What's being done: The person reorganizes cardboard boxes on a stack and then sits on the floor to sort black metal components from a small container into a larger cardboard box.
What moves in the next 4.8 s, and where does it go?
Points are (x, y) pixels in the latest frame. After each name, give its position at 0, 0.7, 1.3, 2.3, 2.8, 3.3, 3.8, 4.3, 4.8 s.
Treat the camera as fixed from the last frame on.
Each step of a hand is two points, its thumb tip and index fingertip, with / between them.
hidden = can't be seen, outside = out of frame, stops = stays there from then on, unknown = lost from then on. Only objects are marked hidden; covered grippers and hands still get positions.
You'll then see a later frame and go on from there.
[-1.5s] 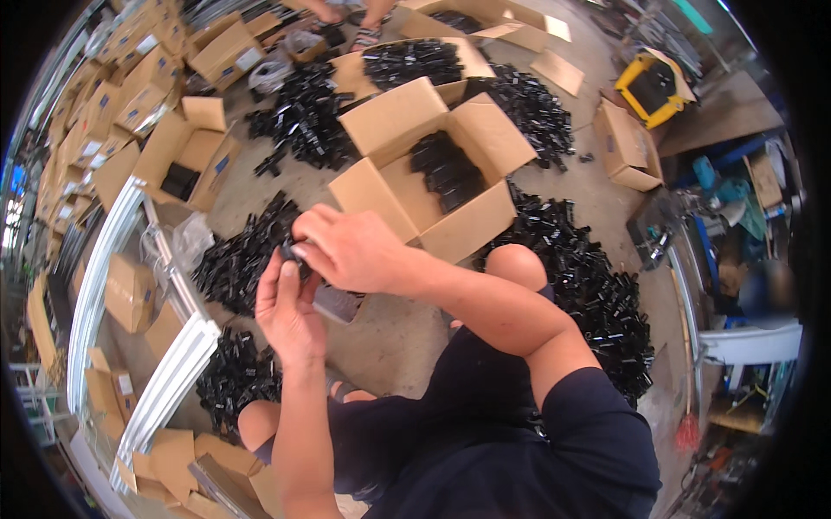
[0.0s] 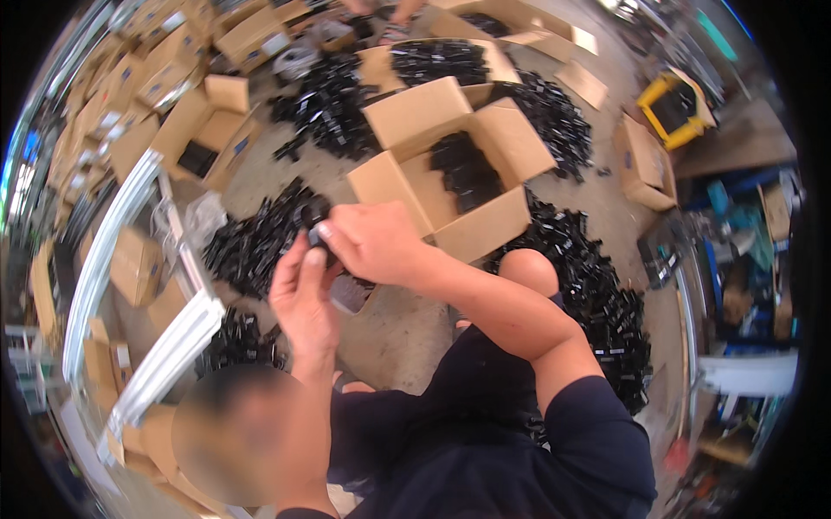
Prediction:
black metal pipe clamp assembly: (317, 236) (339, 228) hidden hidden hidden hidden hidden hidden hidden
black metal clamp half: hidden hidden hidden (458, 185) (448, 185) (396, 193) (334, 252) (345, 224) (359, 217)
black metal clamp half: hidden hidden hidden hidden hidden hidden hidden (318, 256) (340, 254)
left hand: (312, 253)/(307, 232) (334, 258)/(326, 236) (248, 356)/(236, 337) (398, 363)/(395, 326) (399, 351)/(393, 317) (381, 255)/(371, 236) (326, 251)/(350, 245) (317, 259)/(322, 238) (315, 245)/(328, 227)
right hand: (324, 233)/(343, 234) (367, 194)/(385, 208) (339, 206)/(343, 205) (456, 191)/(460, 189) (450, 193)/(459, 195) (409, 191)/(410, 207) (347, 255)/(341, 241) (358, 240)/(349, 221) (363, 234)/(349, 220)

